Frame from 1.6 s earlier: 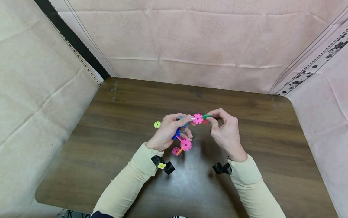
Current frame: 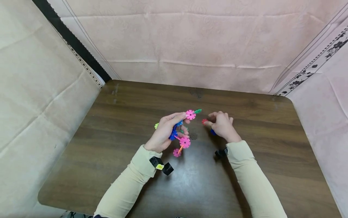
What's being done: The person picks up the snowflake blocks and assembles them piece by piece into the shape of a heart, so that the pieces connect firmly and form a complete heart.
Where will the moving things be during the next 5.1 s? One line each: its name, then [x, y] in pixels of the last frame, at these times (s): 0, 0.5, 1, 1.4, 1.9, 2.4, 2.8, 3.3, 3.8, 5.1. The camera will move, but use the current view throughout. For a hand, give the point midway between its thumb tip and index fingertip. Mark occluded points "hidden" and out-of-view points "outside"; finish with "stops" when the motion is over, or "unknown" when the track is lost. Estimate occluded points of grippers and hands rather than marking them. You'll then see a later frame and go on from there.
multicolored snowflake block chain: [178, 127] [177, 126] [178, 125] [177, 126] [178, 128] [177, 127] [178, 128] [180, 128] [180, 128] [181, 105]
green snowflake block: [198, 111] [198, 109] [198, 110] [198, 111] [197, 112] [196, 113] [197, 114] [200, 115] [200, 115] [205, 110]
red snowflake block: [204, 121] [205, 121] [205, 108] [204, 108] [201, 110] [201, 111] [202, 112] [206, 113] stops
left hand: [185, 115] [184, 114] [184, 115] [183, 115] [186, 116] [186, 114] [187, 115] [191, 116] [191, 115] [172, 102]
right hand: [205, 119] [205, 122] [207, 106] [206, 106] [203, 108] [203, 109] [203, 109] [206, 111] [205, 110] [211, 111]

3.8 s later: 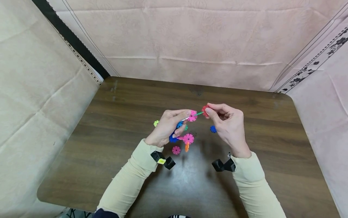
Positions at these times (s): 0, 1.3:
multicolored snowflake block chain: [179, 126] [180, 103]
green snowflake block: [200, 113] [205, 108]
left hand: [191, 113] [171, 100]

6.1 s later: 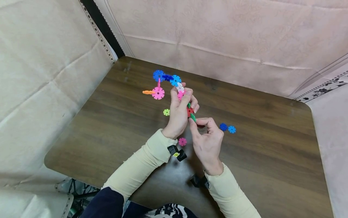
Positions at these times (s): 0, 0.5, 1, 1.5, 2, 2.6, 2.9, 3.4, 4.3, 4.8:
multicolored snowflake block chain: [173, 82] [186, 80] [184, 89] [180, 97] [179, 101] [179, 104] [179, 105] [180, 107] [185, 111] [185, 109]
green snowflake block: [189, 105] [199, 98] [193, 108] [188, 118] [185, 120] [184, 125] [184, 126] [181, 129] [184, 134] [183, 133]
red snowflake block: [190, 112] [200, 107] [198, 114] [193, 123] [189, 126] [188, 130] [187, 131] [183, 134] [185, 140] [184, 138]
green snowflake block: [194, 117] [203, 114] [202, 122] [196, 129] [193, 133] [191, 138] [190, 139] [184, 141] [186, 147] [185, 146]
light blue snowflake block: [232, 130] [232, 130] [232, 130] [232, 130] [233, 129] [234, 129] [235, 129] [232, 114] [221, 99] [218, 100]
left hand: [187, 87] [196, 90] [184, 79] [190, 84] [189, 89] [190, 94] [189, 95] [194, 101] [201, 107] [200, 106]
right hand: [190, 121] [204, 115] [204, 118] [195, 124] [229, 123] [233, 130] [233, 130] [231, 112] [222, 96] [219, 97]

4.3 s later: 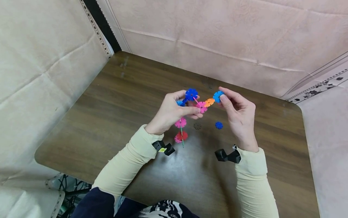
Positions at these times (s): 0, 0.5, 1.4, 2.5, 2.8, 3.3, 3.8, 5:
multicolored snowflake block chain: [183, 107] [182, 106] [183, 106] [178, 111] [178, 111] [178, 113] [179, 115] [180, 119]
green snowflake block: [181, 130] [181, 129] [182, 130] [185, 134] [186, 134] [186, 137] [184, 140] [184, 145]
red snowflake block: [182, 136] [181, 135] [184, 135] [188, 139] [189, 139] [188, 142] [186, 146] [188, 150]
green snowflake block: [183, 144] [182, 142] [185, 143] [191, 145] [193, 145] [192, 149] [189, 154] [191, 158]
light blue snowflake block: [219, 97] [216, 97] [215, 97] [202, 88] [201, 89] [201, 90] [202, 94] [203, 101]
dark blue snowflake block: [219, 125] [219, 125] [219, 125] [222, 123] [222, 123] [216, 99] [213, 96] [209, 103]
left hand: [198, 104] [197, 103] [197, 101] [192, 92] [192, 93] [192, 91] [194, 94] [198, 103]
right hand: [219, 94] [216, 94] [217, 94] [220, 124] [220, 124] [215, 100] [213, 96] [209, 103]

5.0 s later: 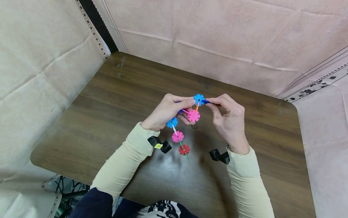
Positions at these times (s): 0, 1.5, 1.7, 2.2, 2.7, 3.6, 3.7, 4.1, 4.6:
multicolored snowflake block chain: [177, 119] [172, 116] [173, 116] [173, 117] [174, 119] [172, 116] [171, 116] [168, 116] [168, 116]
light blue snowflake block: [199, 100] [187, 95] [188, 94] [189, 96] [191, 98] [188, 96] [187, 94] [182, 94] [181, 93]
dark blue snowflake block: [206, 102] [196, 95] [196, 95] [198, 97] [200, 100] [197, 97] [195, 95] [190, 93] [190, 93]
gray snowflake block: [194, 126] [199, 115] [207, 101] [207, 100] [206, 101] [204, 97] [202, 96] [198, 93] [197, 93]
left hand: [195, 102] [185, 98] [186, 97] [187, 99] [189, 102] [188, 96] [186, 95] [181, 93] [182, 93]
right hand: [205, 102] [199, 113] [207, 99] [207, 97] [207, 99] [206, 98] [199, 104] [177, 136] [188, 117]

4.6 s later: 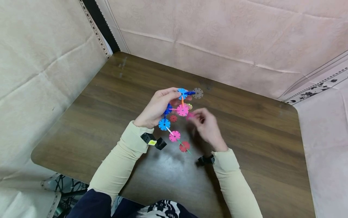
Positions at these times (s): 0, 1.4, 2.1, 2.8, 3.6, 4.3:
multicolored snowflake block chain: [169, 116] [170, 118] [172, 120] [171, 122] [161, 119] [162, 116]
green snowflake block: [180, 142] [179, 148] [183, 151] [183, 151] [180, 145] [184, 142]
red snowflake block: [184, 147] [183, 154] [188, 156] [188, 155] [186, 149] [189, 144]
green snowflake block: [189, 152] [189, 160] [193, 163] [193, 161] [192, 154] [196, 149]
light blue snowflake block: [182, 94] [183, 97] [185, 99] [185, 101] [168, 94] [168, 92]
dark blue snowflake block: [191, 93] [192, 96] [193, 98] [192, 99] [177, 93] [177, 90]
gray snowflake block: [198, 93] [198, 95] [200, 97] [199, 99] [184, 91] [184, 88]
pink snowflake block: [190, 116] [207, 99] [207, 101] [205, 103] [191, 96] [191, 92]
light blue snowflake block: hidden hidden hidden hidden [183, 113] [190, 107]
left hand: [183, 93] [185, 94] [190, 97] [190, 99] [177, 90] [177, 87]
right hand: [189, 117] [207, 100] [205, 102] [203, 104] [185, 109] [190, 107]

